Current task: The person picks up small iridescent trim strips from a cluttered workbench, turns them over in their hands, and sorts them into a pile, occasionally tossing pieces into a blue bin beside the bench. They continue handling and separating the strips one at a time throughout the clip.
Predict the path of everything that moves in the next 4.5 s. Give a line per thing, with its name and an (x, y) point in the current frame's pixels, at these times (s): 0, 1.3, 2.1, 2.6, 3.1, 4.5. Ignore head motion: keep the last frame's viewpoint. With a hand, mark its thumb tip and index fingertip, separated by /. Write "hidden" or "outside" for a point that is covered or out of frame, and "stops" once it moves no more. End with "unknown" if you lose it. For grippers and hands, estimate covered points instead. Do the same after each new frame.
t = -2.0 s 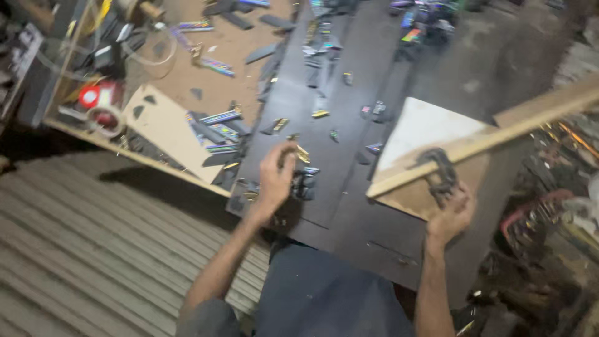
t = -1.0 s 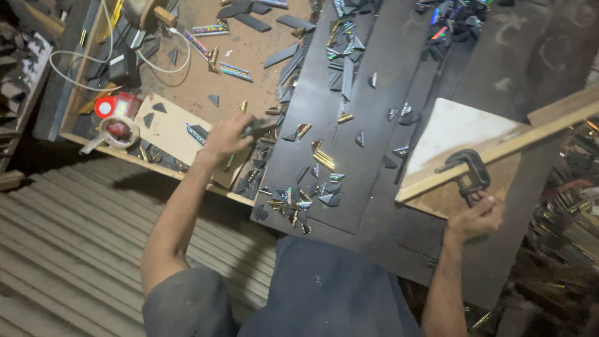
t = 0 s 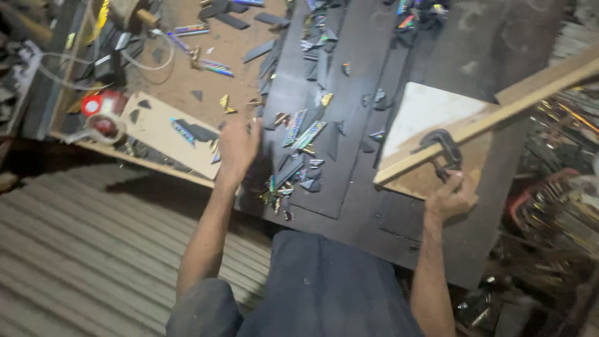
black-backed iridescent trim strips: (190, 131) (192, 130) (191, 107) (239, 98) (291, 120) (278, 128)
left hand: (260, 123)/(250, 108) (203, 127)/(171, 124) (205, 110)/(178, 100) (253, 116)/(235, 100) (297, 119)/(291, 110) (349, 123)/(337, 107)
right hand: (458, 172)/(451, 173) (475, 176)/(465, 179) (474, 180)/(466, 182) (484, 181)/(474, 187) (471, 175)/(466, 177) (440, 179)/(441, 180)

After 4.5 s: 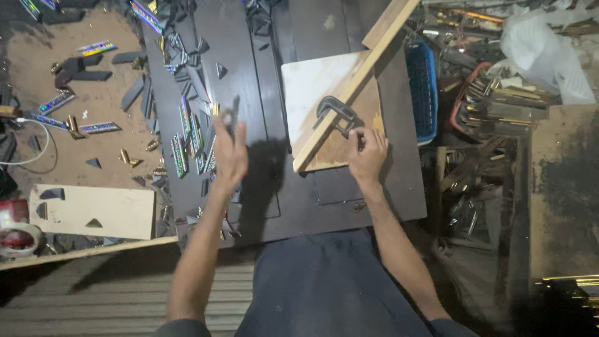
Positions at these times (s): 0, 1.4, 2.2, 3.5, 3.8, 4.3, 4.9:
iridescent trim strip: (234, 112) (299, 162) (311, 220) stops
iridescent trim strip: hidden (236, 148) (300, 171) (294, 202) (299, 218) stops
iridescent trim strip: (214, 152) (214, 152) (214, 152) (244, 158) (265, 150) (293, 144) (302, 163)
left hand: (240, 121)/(226, 110) (239, 163)/(233, 166) (295, 180)/(292, 174) (258, 153)/(243, 146) (259, 160)/(250, 157) (281, 163)/(277, 156) (219, 148)/(206, 141)
right hand: (352, 133)/(354, 132) (316, 167)/(297, 143) (327, 163)/(311, 154) (304, 202)/(299, 193) (321, 175)/(318, 170) (313, 141)/(303, 128) (312, 162)/(307, 153)

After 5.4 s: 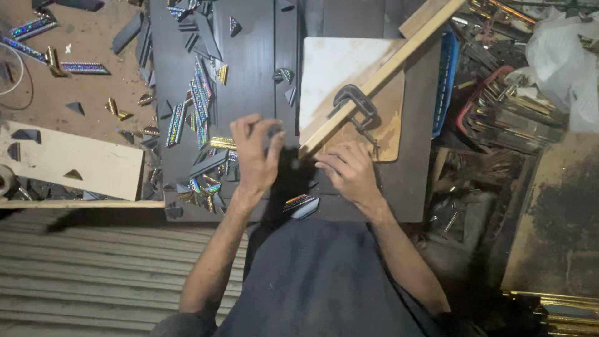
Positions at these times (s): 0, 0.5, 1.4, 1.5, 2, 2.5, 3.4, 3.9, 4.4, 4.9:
iridescent trim strip: (273, 134) (307, 133) (293, 180) (297, 180) stops
iridescent trim strip: hidden hidden (237, 133) (261, 139) (252, 29) (306, 134) (307, 146) (312, 172) stops
iridescent trim strip: hidden hidden (200, 75) (200, 75) (200, 75) (200, 75) (193, 86) (267, 125) (296, 154) (306, 134)
left hand: (279, 136)/(273, 131) (302, 147)/(300, 141) (239, 143)/(223, 128) (261, 147)/(253, 133) (250, 26)/(244, 19) (296, 143)/(294, 136) (188, 101)/(182, 94) (260, 139)/(256, 137) (302, 156)/(296, 149) (301, 141)/(297, 140)
right hand: (320, 168)/(320, 158) (323, 150)/(316, 131) (306, 187)/(303, 180) (310, 187)/(305, 176) (321, 168)/(321, 162) (325, 160)/(322, 144) (320, 145)/(312, 135) (326, 154)/(326, 139) (318, 149)/(313, 139) (326, 135)/(314, 122)

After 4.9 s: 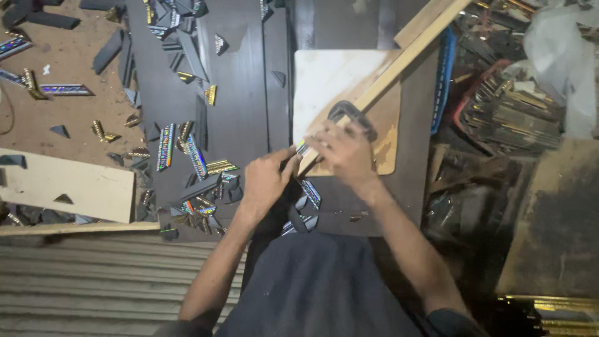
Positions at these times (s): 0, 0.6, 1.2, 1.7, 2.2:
iridescent trim strip: (301, 150) (302, 147) (300, 201) stops
iridescent trim strip: (200, 122) (191, 99) (300, 145) (299, 150) (297, 198)
iridescent trim strip: (196, 156) (196, 156) (196, 156) (195, 152) (221, 157)
left hand: (296, 157)/(292, 154) (187, 112)/(182, 106) (299, 149)/(294, 147) (204, 157)/(190, 160) (222, 155)/(213, 146)
right hand: (322, 149)/(309, 137) (320, 151)/(309, 140) (315, 153)/(304, 135) (321, 154)/(303, 137) (315, 195)/(309, 184)

